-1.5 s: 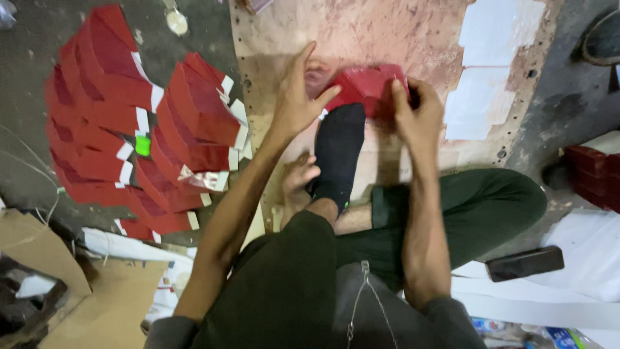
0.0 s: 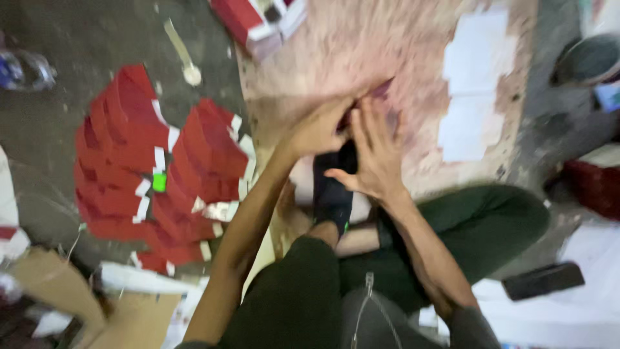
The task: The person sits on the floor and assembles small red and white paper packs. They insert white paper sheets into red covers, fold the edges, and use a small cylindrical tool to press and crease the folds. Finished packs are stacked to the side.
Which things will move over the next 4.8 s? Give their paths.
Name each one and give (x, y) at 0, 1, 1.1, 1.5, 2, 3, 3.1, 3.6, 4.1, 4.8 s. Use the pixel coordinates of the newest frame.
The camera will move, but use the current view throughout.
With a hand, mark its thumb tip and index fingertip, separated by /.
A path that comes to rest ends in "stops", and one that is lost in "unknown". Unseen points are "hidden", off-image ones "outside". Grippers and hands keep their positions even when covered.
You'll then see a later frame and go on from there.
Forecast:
stack of red paper covers: (368, 100) (365, 98) (358, 123) (361, 119) (372, 114) (358, 71) (366, 83) (354, 116) (369, 97) (500, 17)
left hand: (346, 124)/(368, 72) (346, 111)/(344, 96) (344, 109)/(343, 93) (358, 126)/(352, 96) (371, 123)/(362, 102) (357, 86)/(341, 77) (356, 86)/(343, 76) (353, 124)/(358, 111) (349, 115)/(358, 111) (435, 78)/(431, 19)
right hand: (328, 164)/(360, 108) (355, 130)/(389, 84) (354, 129)/(385, 85) (363, 124)/(387, 85) (428, 60)/(402, 84) (320, 138)/(357, 92) (325, 150)/(364, 98) (371, 123)/(380, 96) (377, 105)/(403, 67) (480, 53)/(514, 28)

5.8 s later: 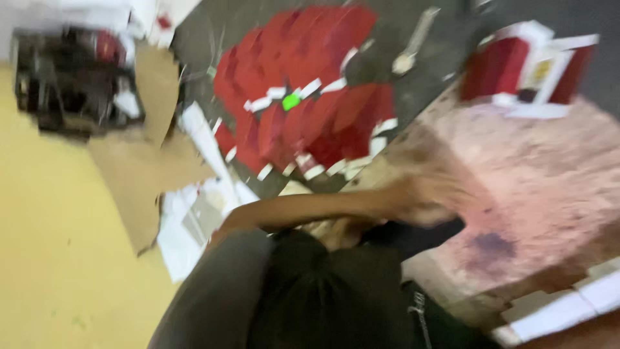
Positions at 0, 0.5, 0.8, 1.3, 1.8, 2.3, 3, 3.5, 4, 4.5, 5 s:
stack of red paper covers: (230, 89) (235, 79) (247, 75) (228, 81) (436, 198) outside (598, 224) (619, 220) outside (595, 227) (606, 261)
left hand: (437, 191)/(447, 180) (250, 112)/(225, 64) (252, 104)/(246, 42) (239, 98)/(221, 74) (398, 206)/(412, 171) (566, 224)/(593, 209) (529, 207)/(564, 179) (537, 208)/(579, 189) (564, 213)/(584, 197) (524, 221)/(558, 193) (528, 236)/(545, 229)
right hand: (597, 235)/outside (518, 224)/(547, 220) (536, 252)/(574, 249) (532, 253)/(571, 249) (441, 234)/(494, 195) (515, 245)/outside (545, 222)/(615, 220) (551, 214)/(615, 206) (578, 251)/outside (528, 233)/(592, 230) (550, 244)/(591, 239)

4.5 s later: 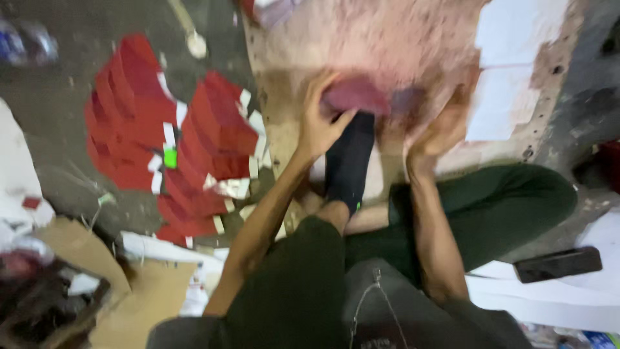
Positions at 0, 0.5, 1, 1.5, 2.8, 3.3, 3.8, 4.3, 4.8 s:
stack of red paper covers: (356, 97) (389, 109) (364, 128) (359, 125) (363, 101) (360, 98) (364, 99) (359, 94) (368, 86)
left hand: (355, 116)/(343, 82) (371, 121)/(377, 104) (359, 112)/(368, 106) (370, 130)/(374, 118) (359, 95)/(358, 79) (355, 97)/(347, 83) (357, 99)/(352, 83) (353, 95)/(347, 83) (363, 104)/(353, 82)
right hand: (362, 124)/(391, 79) (382, 113)/(396, 85) (373, 110)/(384, 86) (394, 112)/(406, 92) (360, 126)/(389, 81) (372, 124)/(374, 106) (367, 113)/(413, 76) (372, 121)/(372, 104) (357, 128)/(403, 93)

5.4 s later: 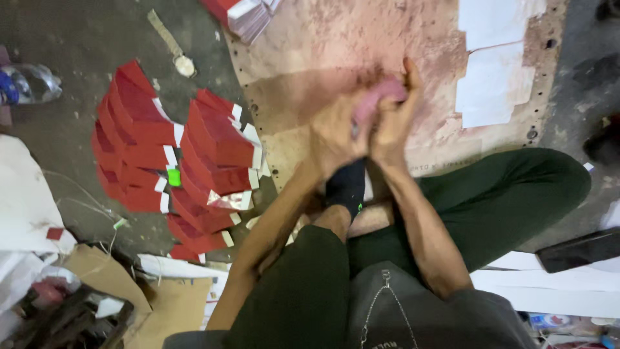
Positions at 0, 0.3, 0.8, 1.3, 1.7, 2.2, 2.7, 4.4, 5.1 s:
stack of red paper covers: (376, 100) (371, 124) (334, 95) (348, 82) (353, 76) (351, 71) (349, 89) (583, 193) (583, 193)
stack of red and white box blanks: (240, 13) (240, 13) (240, 13) (240, 13) (240, 13) (240, 13) (240, 13) (240, 13) outside
small dark block weight: hidden hidden hidden hidden hidden hidden hidden (209, 16) outside
left hand: (363, 112)/(357, 90) (373, 128)/(355, 112) (347, 92)/(329, 61) (345, 93)/(337, 60) (350, 85)/(330, 48) (347, 78)/(339, 56) (351, 96)/(333, 59) (354, 163)/(331, 115) outside
right hand: (392, 104)/(390, 83) (420, 92)/(364, 98) (360, 114)/(401, 62) (358, 114)/(386, 68) (362, 89)/(401, 37) (369, 98)/(374, 78) (358, 101)/(384, 43) (537, 96)/(558, 86) outside

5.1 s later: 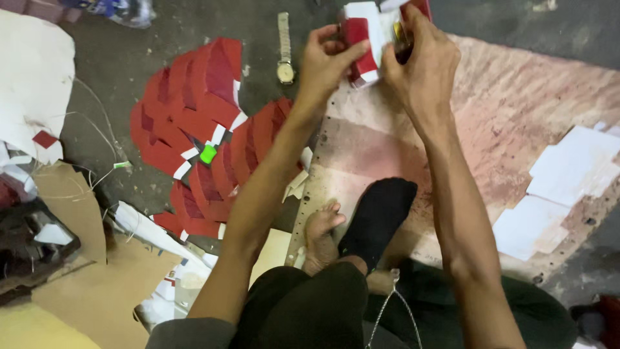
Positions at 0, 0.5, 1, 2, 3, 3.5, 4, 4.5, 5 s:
stack of red and white box blanks: (380, 37) (344, 86) (444, 175) (432, 170) (430, 170) (415, 176) (415, 179) (433, 172) (432, 169)
small dark block weight: (401, 47) (389, 60) stops
left hand: (364, 49)/(338, 32) (332, 102)/(323, 82) (426, 174)/(443, 158) (431, 178)/(446, 161) (422, 186)/(422, 160) (404, 183)/(404, 166) (412, 182)/(413, 156) (426, 186)/(440, 168) (420, 180)/(432, 164)
right hand: (388, 53)/(409, 16) (415, 108)/(436, 77) (454, 187)/(497, 162) (439, 178)/(474, 162) (427, 193)/(447, 173) (431, 198)/(441, 184) (434, 198)/(447, 185) (433, 184)/(480, 168) (435, 183)/(450, 173)

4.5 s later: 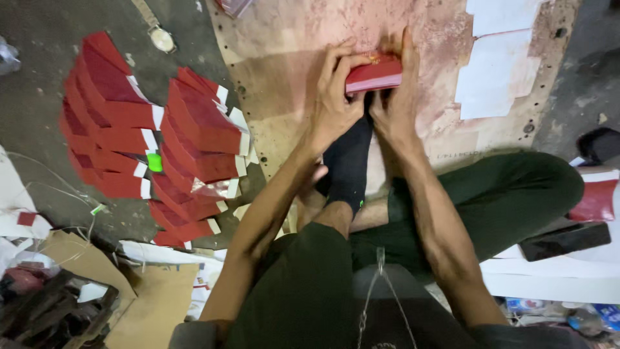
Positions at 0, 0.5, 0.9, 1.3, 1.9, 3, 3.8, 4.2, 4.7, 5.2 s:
stack of red and white box blanks: (373, 74) (375, 69) (381, 66) (373, 92) (391, 88) (430, 91) (461, 81) (464, 87) (448, 79) (451, 84)
left hand: (366, 94)/(367, 65) (359, 90)/(361, 66) (367, 82)/(350, 60) (380, 104)/(375, 91) (387, 106)/(380, 96) (410, 110)/(403, 91) (435, 96)/(433, 70) (422, 114)/(441, 86) (403, 131)/(428, 118) (425, 128)/(451, 100)
right hand: (375, 88)/(412, 43) (379, 85)/(386, 66) (373, 94)/(387, 77) (407, 102)/(416, 94) (403, 99)/(408, 102) (434, 106)/(450, 107) (454, 91)/(470, 87) (446, 103)/(494, 87) (450, 99)/(510, 65) (459, 117)/(511, 82)

